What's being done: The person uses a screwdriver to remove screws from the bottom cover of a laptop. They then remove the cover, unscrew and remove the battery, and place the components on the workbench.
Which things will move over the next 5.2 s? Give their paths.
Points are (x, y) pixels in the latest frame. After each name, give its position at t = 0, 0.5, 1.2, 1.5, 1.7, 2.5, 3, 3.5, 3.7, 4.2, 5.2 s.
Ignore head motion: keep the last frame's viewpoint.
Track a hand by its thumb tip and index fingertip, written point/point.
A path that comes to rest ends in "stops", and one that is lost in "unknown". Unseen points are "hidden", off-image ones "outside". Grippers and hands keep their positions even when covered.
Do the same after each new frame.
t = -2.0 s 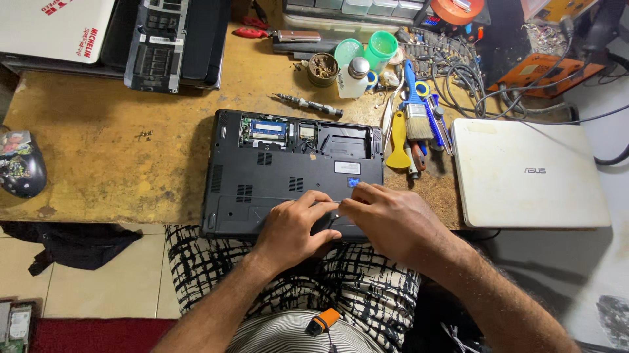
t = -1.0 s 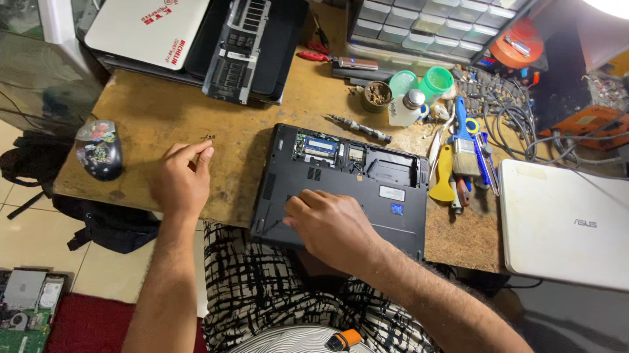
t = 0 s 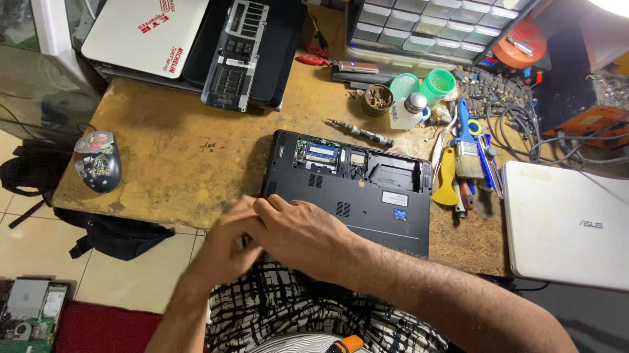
red-handled screwdriver: hidden hidden hidden hidden hidden hidden hidden hidden (281, 225) (324, 186) hidden
left hand: (272, 232)/(280, 239) (281, 229)/(276, 232) (284, 231)/(276, 230) (284, 227)/(284, 226) (283, 224)/(286, 221) (280, 232)/(278, 231) (272, 232)/(275, 220) (263, 224)/(274, 214) (263, 224)/(277, 210) (220, 165)/(224, 160) (271, 162)/(273, 166)
right hand: (266, 237)/(269, 229) (276, 232)/(267, 226) (275, 227)/(265, 208) (277, 228)/(272, 215) (281, 229)/(274, 226) (288, 220)/(276, 216) (295, 224)/(282, 219) (288, 227)/(278, 219) (297, 221)/(290, 216) (330, 188)/(327, 178) (270, 148)/(274, 152)

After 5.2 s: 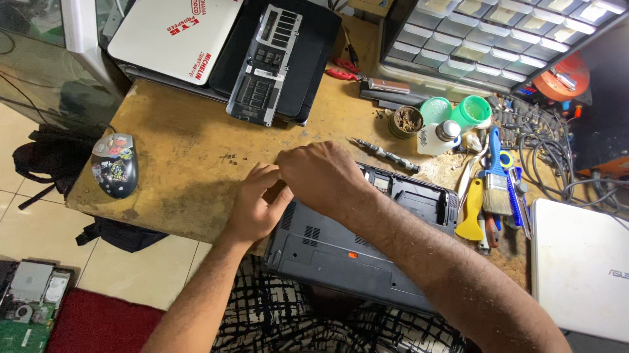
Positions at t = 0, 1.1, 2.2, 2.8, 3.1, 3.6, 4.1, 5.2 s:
red-handled screwdriver: hidden hidden hidden hidden hidden (298, 181) (300, 167) hidden
left hand: (294, 184)/(296, 189) (300, 172)/(289, 183) (303, 175)/(297, 183) (298, 170)/(292, 181) (294, 172)/(291, 178) (311, 189)/(296, 168) (282, 176)/(279, 174) (287, 182)/(289, 176)
right hand: (294, 170)/(298, 174) (304, 168)/(304, 173) (302, 177)/(286, 161) (305, 178)/(288, 163) (299, 176)/(289, 156) (312, 174)/(300, 165) (306, 167)/(311, 159) (303, 185)/(289, 164)

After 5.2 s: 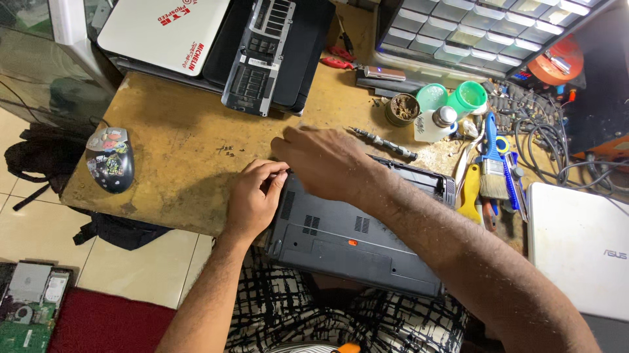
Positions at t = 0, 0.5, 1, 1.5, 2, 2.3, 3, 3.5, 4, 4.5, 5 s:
red-handled screwdriver: hidden hidden (295, 163) (319, 147) (403, 169) (479, 196) (481, 206) hidden hidden hidden hidden
left hand: (286, 172)/(287, 165) (286, 172)/(290, 165) (286, 173)/(291, 165) (268, 157)/(264, 155) (243, 153)/(243, 147) (305, 170)/(308, 163) (461, 198)/(471, 197) (475, 205)/(471, 206) (472, 205)/(467, 206) (467, 205)/(467, 204) (461, 206)/(460, 202)
right hand: (302, 174)/(287, 153) (302, 175)/(283, 150) (305, 161)/(294, 147) (312, 148)/(313, 144) (405, 172)/(409, 160) (476, 199)/(482, 191) (484, 201)/(496, 193) (481, 208)/(480, 203) (482, 206)/(476, 203) (487, 207)/(477, 188) (483, 201)/(485, 188)

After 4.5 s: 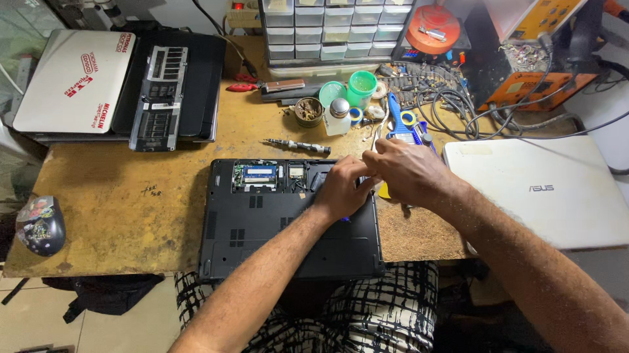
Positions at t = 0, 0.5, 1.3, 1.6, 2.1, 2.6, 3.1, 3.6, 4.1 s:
red-handled screwdriver: hidden hidden hidden hidden (384, 172) (390, 160) (357, 189) (298, 184) (305, 179)
left hand: (380, 180)/(378, 179) (374, 183)/(371, 179) (379, 184)/(371, 183) (384, 181)/(374, 182) (385, 196)/(374, 175) (322, 169)/(315, 173) (166, 186)/(156, 189) (163, 193)/(161, 184) (165, 190)/(161, 183)
right hand: (386, 176)/(375, 162) (378, 172)/(379, 160) (380, 174)/(380, 165) (388, 178)/(381, 167) (384, 176)/(385, 169) (391, 162)/(390, 154) (355, 169)/(351, 174) (305, 189)/(302, 182) (315, 182)/(309, 178)

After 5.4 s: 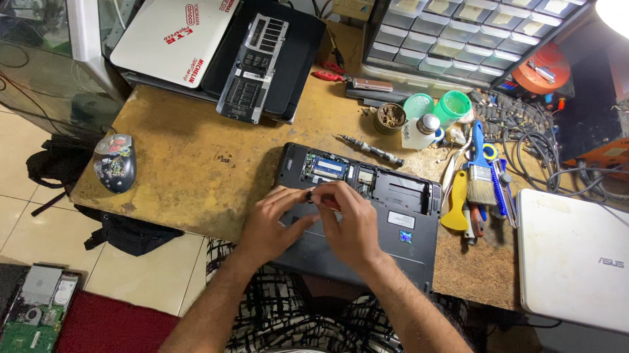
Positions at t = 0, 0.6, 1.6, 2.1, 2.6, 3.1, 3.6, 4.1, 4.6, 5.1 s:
red-handled screwdriver: (329, 202) (359, 190) (201, 154) (176, 147) (174, 155) stops
silver and black precision screwdriver: (374, 151) (374, 151) (374, 151) (354, 136) (309, 131) (293, 133) (293, 138) (295, 133) stops
small black drive connector with cable: (310, 196) (222, 130) (229, 140) stops
left hand: (316, 212)/(315, 191) (232, 135)/(216, 130) (215, 162)/(215, 169) (185, 158)/(170, 151) (274, 150)/(282, 133) (283, 147)/(291, 133) stops
right hand: (320, 198)/(314, 197) (360, 206)/(364, 173) (351, 161)/(347, 141) (366, 146)/(369, 134) (312, 129)/(310, 126) (292, 121)/(302, 122) (295, 129)/(307, 128) (286, 129)/(299, 118) (293, 134)/(280, 109) (297, 139)/(284, 111)

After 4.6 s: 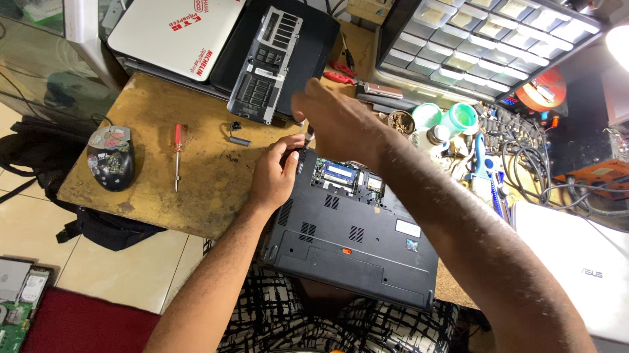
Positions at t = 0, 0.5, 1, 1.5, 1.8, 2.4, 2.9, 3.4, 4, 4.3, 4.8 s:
silver and black precision screwdriver: (310, 132) (312, 133) (310, 137) (312, 130) (315, 128) (329, 129) (443, 157) (485, 193) (467, 194) stops
left hand: (296, 151)/(305, 136) (296, 152)/(305, 136) (296, 153)/(305, 137) (296, 153)/(306, 137) (297, 152)/(306, 137) (302, 151)/(300, 149) (241, 160)/(246, 155) (244, 156)/(243, 147) (333, 179)/(335, 169) (354, 200)/(355, 182) (354, 197)/(354, 181)
right hand: (311, 138)/(299, 112) (314, 144)/(303, 114) (310, 126)/(310, 125) (318, 139)/(306, 126) (308, 140)/(309, 128) (327, 132)/(327, 124) (446, 157)/(450, 150) (481, 190)/(491, 190) (480, 189)/(481, 193) (483, 186)/(480, 185) (484, 187)/(481, 182)

